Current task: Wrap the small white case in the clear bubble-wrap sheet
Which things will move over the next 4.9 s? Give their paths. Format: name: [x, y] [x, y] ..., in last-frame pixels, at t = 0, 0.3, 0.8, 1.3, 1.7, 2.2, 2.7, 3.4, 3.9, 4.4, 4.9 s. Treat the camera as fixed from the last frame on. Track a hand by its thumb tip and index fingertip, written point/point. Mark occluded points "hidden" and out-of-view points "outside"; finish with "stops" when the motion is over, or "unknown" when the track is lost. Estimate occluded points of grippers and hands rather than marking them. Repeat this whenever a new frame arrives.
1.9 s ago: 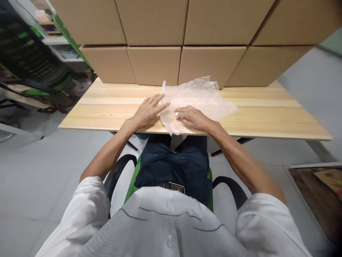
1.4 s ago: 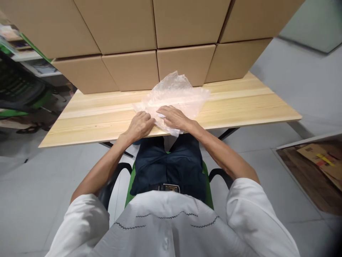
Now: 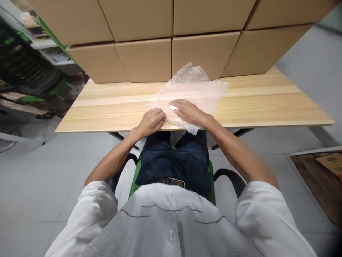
clear bubble-wrap sheet: [188, 97] [188, 96] [191, 97] [191, 96] [191, 96] [192, 96] [190, 101] [178, 91] stops
small white case: [175, 107] [174, 111] [176, 113] [177, 114] [178, 111] [180, 113] [184, 117] [177, 110] [176, 110] [174, 112] [175, 115]
left hand: [161, 118]/[165, 120] [169, 119]/[171, 122] [170, 120]/[168, 122] [172, 115]/[166, 120] [177, 121]/[172, 115] [161, 118]/[161, 121] [158, 127]/[160, 131] [157, 126]/[156, 128] [159, 119]/[157, 123] [159, 115]/[156, 119] [154, 109]/[153, 110]
right hand: [177, 111]/[167, 105] [173, 115]/[166, 111] [177, 127]/[168, 113] [184, 119]/[178, 117] [188, 116]/[189, 121] [192, 126]/[198, 134] [203, 130]/[208, 136] [176, 103]/[171, 107] [177, 126]/[171, 116] [179, 116]/[175, 117] [179, 114]/[179, 114]

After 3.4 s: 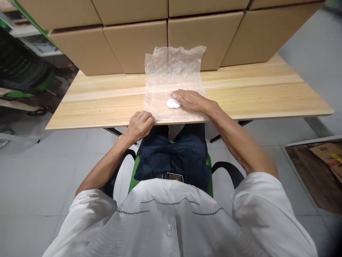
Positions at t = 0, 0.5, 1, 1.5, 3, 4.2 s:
small white case: [174, 104] [173, 103] [171, 105] [172, 109] [172, 112] [177, 112]
left hand: [153, 120]/[153, 123] [155, 113]/[154, 118] [154, 108]/[152, 113] [150, 103]/[149, 104] [166, 117]/[172, 108] [163, 115]/[171, 110]
right hand: [172, 96]/[168, 100] [174, 120]/[168, 109] [176, 110]/[171, 110] [176, 107]/[176, 107] [176, 116]/[172, 113] [180, 109]/[178, 111]

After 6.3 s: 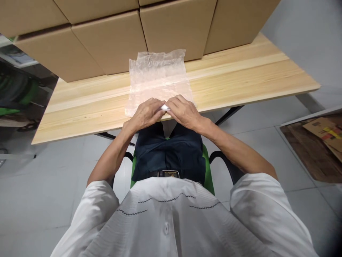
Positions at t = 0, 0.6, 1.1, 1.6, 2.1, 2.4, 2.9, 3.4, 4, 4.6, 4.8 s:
small white case: [165, 108] [168, 100] [166, 102] [169, 102] [172, 101] [171, 100] [167, 100] stops
left hand: [164, 112]/[166, 108] [157, 100]/[156, 106] [146, 102]/[150, 97] [160, 109]/[161, 98] [166, 107]/[171, 100] [166, 107]/[171, 100] [163, 105]/[163, 106] [150, 95]/[151, 100] [132, 95]/[132, 91] [163, 103]/[164, 100] [163, 101]/[163, 100]
right hand: [168, 109]/[164, 109] [168, 101]/[171, 104] [166, 100]/[173, 105] [167, 98]/[175, 103] [177, 97]/[173, 94] [178, 97]/[170, 92] [171, 104]/[169, 103] [169, 94]/[175, 100] [173, 92]/[176, 95] [170, 101]/[168, 99] [169, 100]/[169, 100]

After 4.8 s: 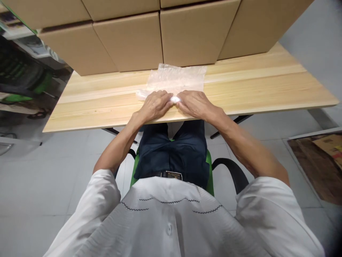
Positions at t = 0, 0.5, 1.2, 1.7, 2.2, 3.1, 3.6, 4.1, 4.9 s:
clear bubble-wrap sheet: [175, 84] [175, 84] [174, 87] [175, 86] [173, 90] [174, 90] [175, 89] [174, 87] [169, 88]
small white case: [175, 99] [176, 95] [177, 98] [172, 98] [174, 97] [173, 95] [176, 90] [176, 88] [170, 88]
left hand: [171, 102]/[171, 101] [168, 91]/[163, 96] [166, 91]/[163, 92] [169, 105]/[169, 99] [168, 94]/[167, 99] [167, 100]/[170, 97] [170, 85]/[167, 89] [163, 82]/[160, 84] [163, 84]/[163, 84]
right hand: [178, 101]/[178, 101] [180, 91]/[182, 96] [186, 91]/[184, 89] [173, 101]/[171, 101] [177, 96]/[178, 99] [176, 99]/[175, 97] [179, 87]/[182, 90] [181, 81]/[184, 86] [176, 87]/[174, 85]

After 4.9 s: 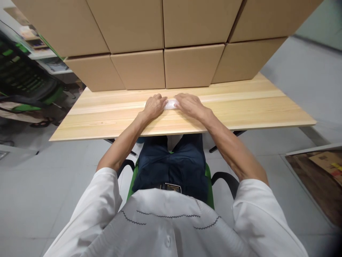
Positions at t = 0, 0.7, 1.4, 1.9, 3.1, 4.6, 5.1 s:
clear bubble-wrap sheet: [171, 104] [172, 98] [169, 96] [168, 99] [164, 104] [168, 109] [163, 108]
small white case: [172, 104] [172, 98] [167, 93] [167, 96] [164, 104] [168, 107] [163, 108]
left hand: [166, 101]/[166, 101] [168, 100]/[167, 98] [171, 94]/[170, 89] [170, 97]/[168, 92] [165, 103]/[167, 97] [163, 99]/[166, 97] [166, 101]/[165, 96]
right hand: [177, 104]/[175, 102] [179, 102]/[176, 97] [174, 94]/[170, 86] [173, 103]/[170, 93] [168, 109]/[165, 99] [169, 105]/[170, 111] [172, 114]/[163, 107]

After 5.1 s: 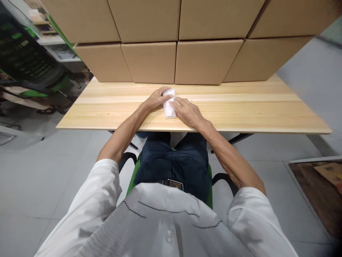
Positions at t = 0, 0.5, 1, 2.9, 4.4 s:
right hand: [179, 111]/[170, 103] [173, 110]/[167, 107] [176, 109]/[168, 107] [169, 107]/[165, 110] [174, 100]/[176, 104]

